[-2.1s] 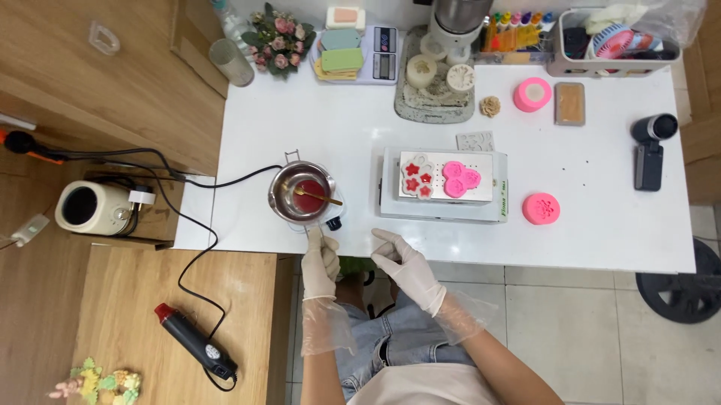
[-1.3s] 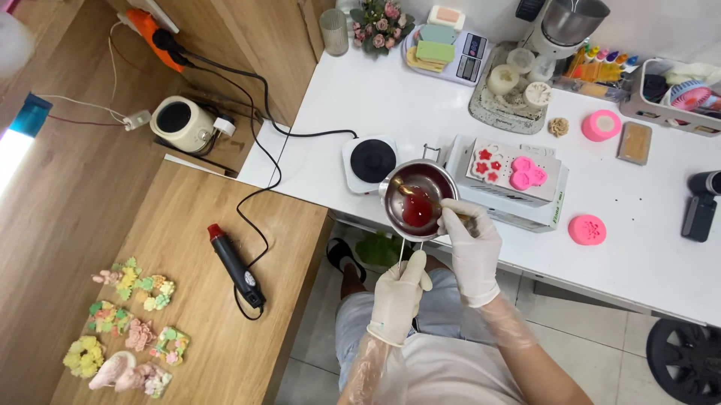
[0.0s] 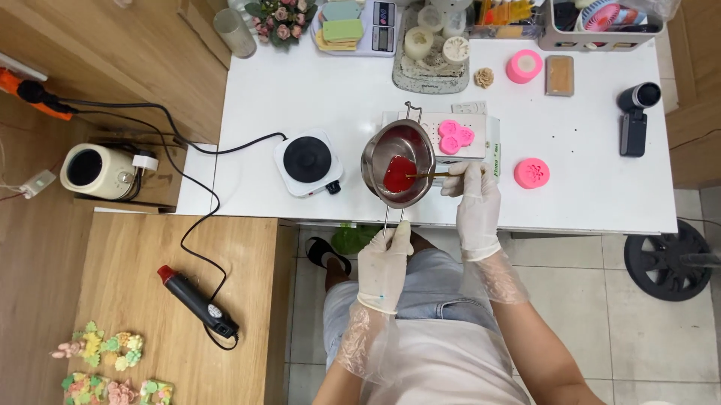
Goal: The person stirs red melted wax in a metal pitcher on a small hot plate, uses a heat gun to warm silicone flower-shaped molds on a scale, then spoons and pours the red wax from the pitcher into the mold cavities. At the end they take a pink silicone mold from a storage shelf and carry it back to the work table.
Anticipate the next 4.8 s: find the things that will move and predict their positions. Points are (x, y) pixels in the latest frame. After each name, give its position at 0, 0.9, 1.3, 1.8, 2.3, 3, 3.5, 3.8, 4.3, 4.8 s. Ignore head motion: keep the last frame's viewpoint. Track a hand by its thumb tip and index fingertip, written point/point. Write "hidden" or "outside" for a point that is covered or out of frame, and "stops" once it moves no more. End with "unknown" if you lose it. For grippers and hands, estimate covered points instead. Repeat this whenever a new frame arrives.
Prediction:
metal melting pitcher: (399, 163) (409, 121) (394, 112) (378, 118) (380, 123) (395, 126) (411, 128) (414, 127) (413, 123) (390, 112)
small gold spoon: (434, 174) (461, 132) (473, 134) (471, 136) (455, 135) (448, 133) (444, 142) (442, 143) (460, 131) (470, 133)
left hand: (405, 228)/(410, 241) (412, 182)/(416, 201) (399, 170)/(402, 193) (388, 176)/(393, 197) (388, 181)/(394, 201) (402, 186)/(405, 204) (412, 189)/(412, 200) (415, 187)/(415, 204) (415, 180)/(414, 198) (396, 169)/(397, 187)
right hand: (474, 165)/(455, 174) (513, 124)/(495, 130) (529, 129)/(509, 134) (519, 132)/(500, 139) (485, 140)/(477, 146) (499, 127)/(480, 132) (484, 133)/(467, 139) (486, 134)/(470, 138) (512, 125)/(495, 127) (521, 129)/(502, 133)

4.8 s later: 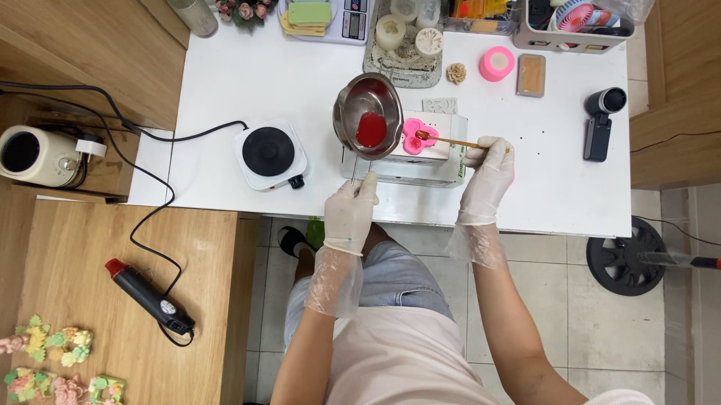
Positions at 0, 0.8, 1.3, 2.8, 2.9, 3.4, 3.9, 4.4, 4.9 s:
small gold spoon: (451, 141) (440, 143) (436, 141) (435, 133) (438, 133) (443, 140) (438, 140) (431, 138) (451, 133)
right hand: (502, 142)/(483, 144) (478, 144)/(465, 149) (473, 146)/(463, 151) (484, 131)/(469, 135) (490, 132)/(475, 135) (489, 139)/(473, 141) (482, 138)/(468, 142) (463, 144)/(456, 150) (504, 131)/(486, 134)

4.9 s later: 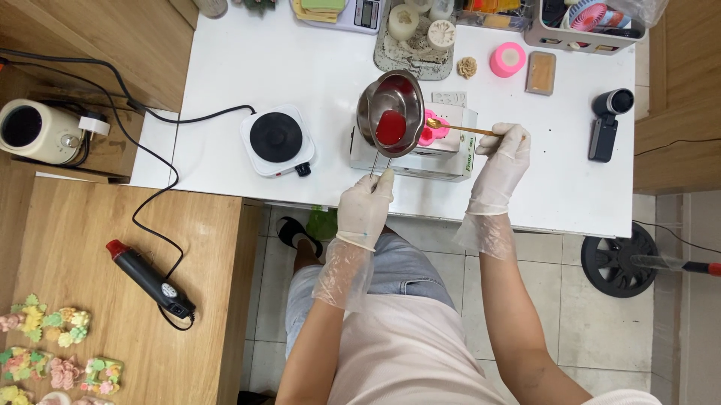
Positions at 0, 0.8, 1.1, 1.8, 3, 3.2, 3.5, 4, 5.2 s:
metal melting pitcher: (392, 113) (414, 118) (402, 117) (379, 113) (381, 117) (381, 117) (381, 118) (390, 119) (401, 114)
small gold spoon: (462, 128) (442, 137) (455, 135) (457, 142) (445, 142) (444, 142) (450, 141) (450, 136) (444, 126)
left hand: (390, 173)/(387, 191) (409, 178)/(403, 193) (399, 176)/(393, 194) (379, 171)/(376, 194) (381, 174)/(378, 198) (382, 174)/(379, 199) (381, 174)/(378, 198) (388, 178)/(384, 197) (397, 173)/(392, 194)
right hand: (516, 129)/(498, 131) (492, 133)/(474, 136) (504, 135)/(488, 137) (501, 143)/(485, 145) (476, 145)/(467, 152) (476, 145)/(468, 153) (483, 145)/(474, 150) (500, 137)/(481, 140) (491, 123)/(474, 127)

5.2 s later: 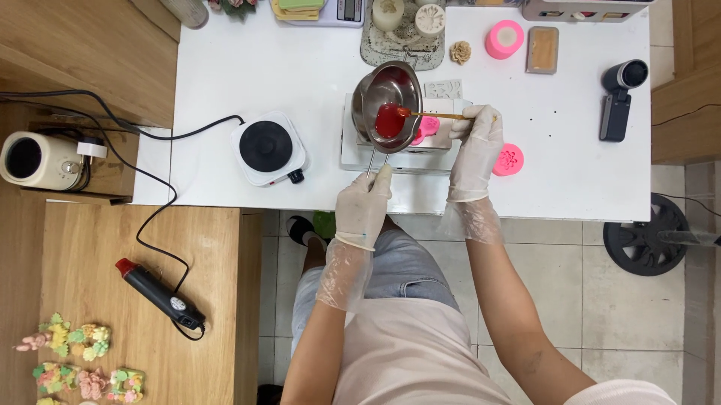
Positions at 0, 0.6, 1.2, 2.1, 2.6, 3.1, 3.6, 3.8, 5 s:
metal melting pitcher: (388, 107) (372, 95) (369, 95) (382, 102) (399, 106) (392, 104) (364, 101) (362, 101) (372, 103)
small gold spoon: (436, 115) (451, 114) (442, 112) (450, 111) (431, 123) (436, 118) (446, 121) (449, 121) (448, 112)
left hand: (388, 170)/(386, 191) (374, 155)/(374, 175) (373, 157)/(372, 175) (384, 162)/(381, 178) (395, 168)/(388, 177) (389, 167)/(386, 183) (367, 164)/(368, 182) (366, 163)/(365, 182) (374, 166)/(375, 183)
right hand: (487, 109)/(468, 114) (501, 110)/(484, 114) (485, 111)/(471, 115) (503, 110)/(483, 113) (475, 116)/(458, 120) (487, 111)/(470, 118) (498, 115)/(480, 121) (498, 116)/(481, 121) (502, 106)/(483, 110)

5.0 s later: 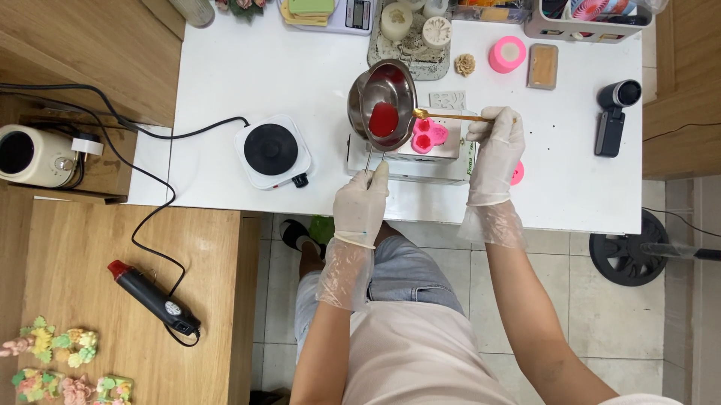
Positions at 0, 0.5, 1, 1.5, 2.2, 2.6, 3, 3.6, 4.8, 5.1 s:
metal melting pitcher: (382, 106) (398, 107) (389, 107) (364, 99) (363, 101) (368, 101) (378, 102) (392, 103) (376, 101) (375, 100)
small gold spoon: (454, 116) (433, 122) (439, 120) (458, 121) (443, 121) (456, 116) (452, 107) (425, 119) (458, 120) (456, 119)
left hand: (384, 166)/(383, 184) (396, 170)/(392, 187) (390, 167)/(388, 184) (369, 162)/(369, 182) (368, 163)/(367, 179) (372, 162)/(369, 178) (381, 163)/(378, 180) (391, 167)/(387, 176) (379, 162)/(376, 180) (379, 161)/(376, 177)
right hand: (506, 111)/(488, 115) (476, 113)/(458, 118) (492, 111)/(475, 117) (508, 114)/(492, 120) (475, 121)/(466, 124) (498, 111)/(483, 116) (508, 99)/(491, 104) (474, 108)/(457, 114) (503, 113)/(487, 119) (498, 114)/(484, 119)

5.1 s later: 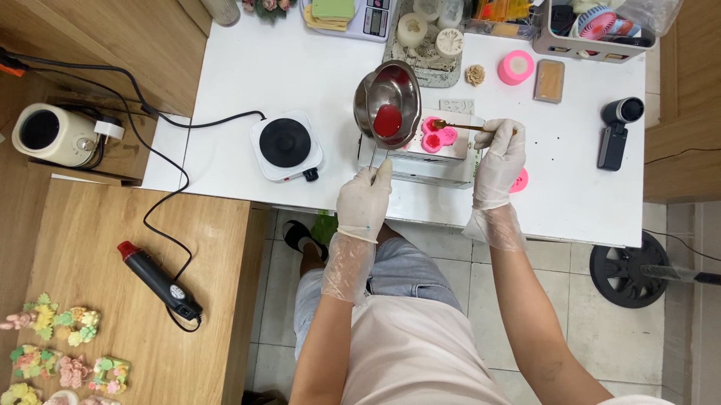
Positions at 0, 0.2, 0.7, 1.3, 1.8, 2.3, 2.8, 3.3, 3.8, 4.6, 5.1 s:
metal melting pitcher: (388, 105) (390, 105) (396, 107) (417, 115) (424, 122) (420, 120) (401, 113) (402, 117) (404, 117) (425, 120) (415, 118)
small gold spoon: (464, 127) (462, 127) (469, 119) (448, 131) (455, 133) (472, 139) (473, 145) (464, 146) (477, 140) (451, 139) (465, 134)
left hand: (389, 163)/(384, 179) (390, 163)/(386, 181) (395, 166)/(391, 183) (411, 176)/(404, 182) (417, 179)/(409, 188) (412, 176)/(402, 194) (395, 170)/(388, 189) (396, 173)/(389, 189) (398, 173)/(391, 188) (416, 179)/(404, 189) (408, 175)/(398, 187)
right hand: (505, 123)/(491, 128) (502, 124)/(488, 128) (520, 117)/(506, 119) (496, 123)/(480, 128) (504, 128)/(487, 132) (523, 137)/(503, 141) (518, 145)/(502, 148) (491, 152)/(484, 158) (525, 140)/(509, 143) (498, 136)/(482, 139) (516, 132)/(498, 135)

